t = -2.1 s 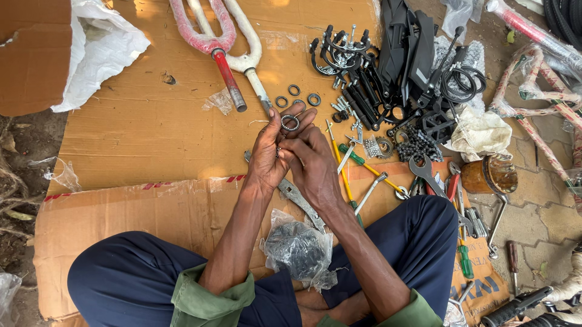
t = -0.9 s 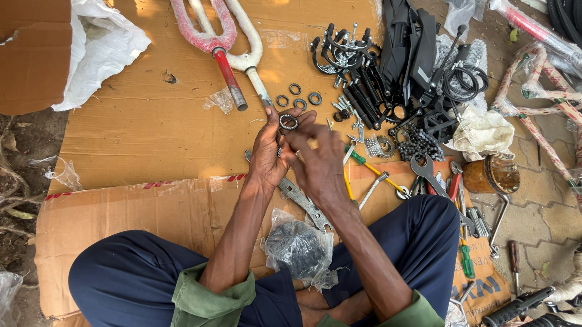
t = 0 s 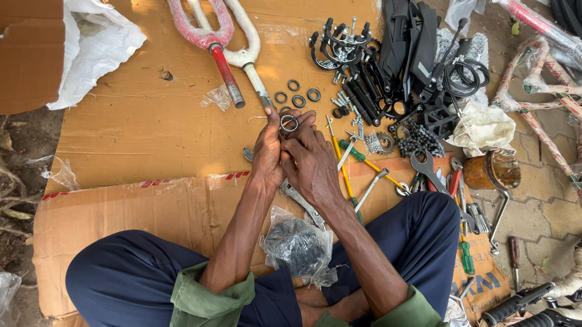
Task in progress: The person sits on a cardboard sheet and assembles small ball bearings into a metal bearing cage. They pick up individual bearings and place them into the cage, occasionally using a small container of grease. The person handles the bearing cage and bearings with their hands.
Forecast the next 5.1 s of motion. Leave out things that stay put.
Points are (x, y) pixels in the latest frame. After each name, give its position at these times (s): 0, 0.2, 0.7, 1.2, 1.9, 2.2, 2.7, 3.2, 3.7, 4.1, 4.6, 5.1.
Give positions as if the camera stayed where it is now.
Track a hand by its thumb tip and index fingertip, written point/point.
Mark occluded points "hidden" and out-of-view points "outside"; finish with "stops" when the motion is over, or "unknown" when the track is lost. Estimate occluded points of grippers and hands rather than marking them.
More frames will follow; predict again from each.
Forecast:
metal bearing cage ring: (288, 123) (287, 120) (292, 123) (292, 130) (294, 136) (296, 137) (300, 121) (290, 117) (286, 115) (289, 118) (293, 121) (297, 123)
left hand: (265, 109)/(296, 115) (264, 105)/(293, 111) (273, 109)/(297, 118) (274, 108)/(301, 127) (277, 110)/(301, 131) (280, 112)/(304, 137) (286, 108)/(309, 115) (268, 107)/(300, 105) (264, 106)/(294, 100) (269, 103)/(298, 106) (275, 109)/(303, 116) (282, 110)/(305, 113)
right hand: (285, 157)/(284, 146) (287, 153)/(285, 138) (297, 138)/(296, 127) (309, 139)/(308, 129) (307, 148)/(296, 138) (300, 155)/(295, 121) (294, 143)/(307, 101) (287, 157)/(289, 138) (280, 154)/(282, 136) (300, 130)/(302, 120) (299, 135)/(292, 122) (291, 145)/(305, 101)

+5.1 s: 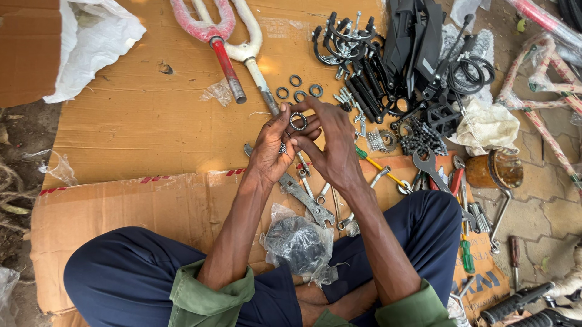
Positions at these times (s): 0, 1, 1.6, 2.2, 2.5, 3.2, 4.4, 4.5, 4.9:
metal bearing cage ring: (297, 121) hidden hidden (313, 119) stops
metal bearing cage ring: hidden hidden (313, 95) (287, 111) (285, 110) (293, 113) (289, 117) stops
handful of small steel ball bearings: (283, 148) (256, 131) (275, 138) (272, 145) (271, 144) (278, 145) (276, 148) stops
left hand: (282, 107)/(305, 110) (238, 94)/(265, 80) (283, 103)/(302, 97) (270, 102)/(295, 100) (266, 103)/(289, 96) (278, 108)/(300, 109) (274, 104)/(294, 107) (274, 104)/(295, 108) (273, 104)/(295, 113)
right hand: (292, 143)/(306, 98) (292, 113)/(298, 91) (314, 107)/(326, 70) (276, 153)/(273, 139) (277, 144)/(278, 134) (292, 132)/(288, 115) (294, 131)/(294, 119) stops

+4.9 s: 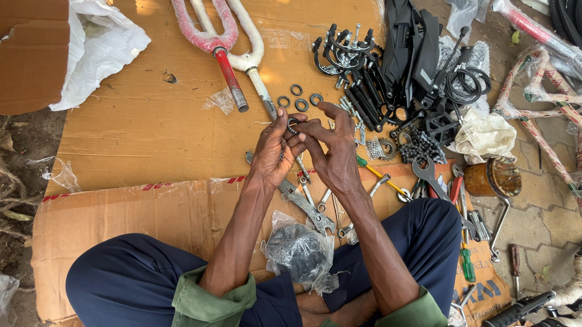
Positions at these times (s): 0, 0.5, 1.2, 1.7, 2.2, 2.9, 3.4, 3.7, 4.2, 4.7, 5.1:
left hand: (278, 111)/(300, 120) (286, 110)/(310, 126) (276, 110)/(299, 110) (282, 111)/(299, 105) (285, 114)/(302, 109) (272, 110)/(298, 111) (272, 110)/(297, 112) (281, 113)/(299, 115) (280, 105)/(305, 120) (273, 110)/(301, 112) (273, 111)/(295, 109)
right hand: (301, 138)/(298, 126) (294, 147)/(303, 109) (281, 163)/(281, 142) (303, 129)/(305, 123) (302, 134)/(302, 122) (281, 162)/(280, 138) (300, 133)/(301, 125) (298, 135)/(298, 126) (289, 151)/(295, 119) (282, 168)/(281, 143) (285, 148)/(286, 139)

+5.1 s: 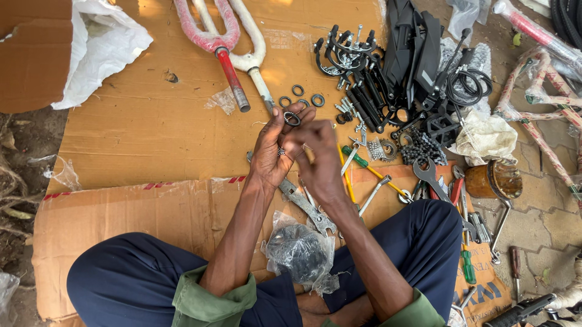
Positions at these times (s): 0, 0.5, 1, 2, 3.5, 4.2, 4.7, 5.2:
metal bearing cage ring: (292, 118) (295, 120) (288, 119) (293, 123) (292, 128) (304, 135) (298, 124) (293, 122)
left hand: (275, 112)/(297, 110) (283, 113)/(301, 111) (270, 110)/(297, 108) (277, 110)/(303, 116) (276, 112)/(301, 122) (289, 116)/(314, 127) (283, 114)/(302, 117) (277, 113)/(300, 111)
right hand: (287, 148)/(288, 140) (296, 131)/(295, 117) (280, 162)/(276, 137) (299, 137)/(294, 125) (300, 138)/(300, 129) (296, 149)/(305, 113) (288, 155)/(303, 115) (283, 153)/(283, 142)

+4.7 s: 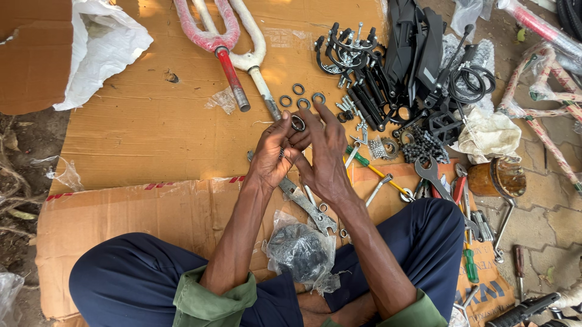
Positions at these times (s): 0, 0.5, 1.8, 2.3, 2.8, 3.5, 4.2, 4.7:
left hand: (283, 113)/(302, 116) (276, 111)/(300, 110) (273, 112)/(298, 110) (269, 113)/(296, 110) (272, 113)/(297, 109) (279, 113)/(301, 117) (281, 115)/(302, 121) (277, 112)/(300, 115)
right hand: (288, 154)/(302, 114) (283, 152)/(283, 141) (286, 161)/(289, 140) (283, 164)/(282, 148) (289, 162)/(285, 147) (300, 139)/(298, 124) (299, 142)/(297, 127) (300, 146)/(297, 120)

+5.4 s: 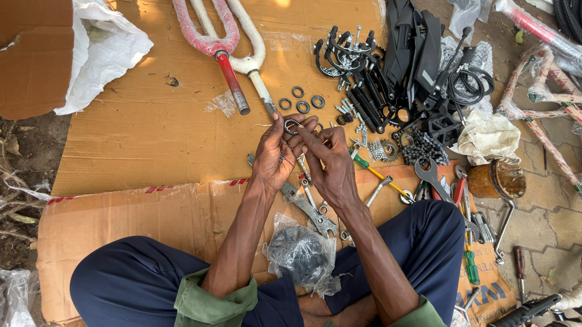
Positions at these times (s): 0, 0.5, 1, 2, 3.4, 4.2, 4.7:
right hand: (306, 152)/(301, 130) (306, 153)/(300, 128) (283, 162)/(283, 151) (285, 158)/(287, 149) (301, 143)/(300, 123) (302, 148)/(306, 122) (301, 147)/(310, 116)

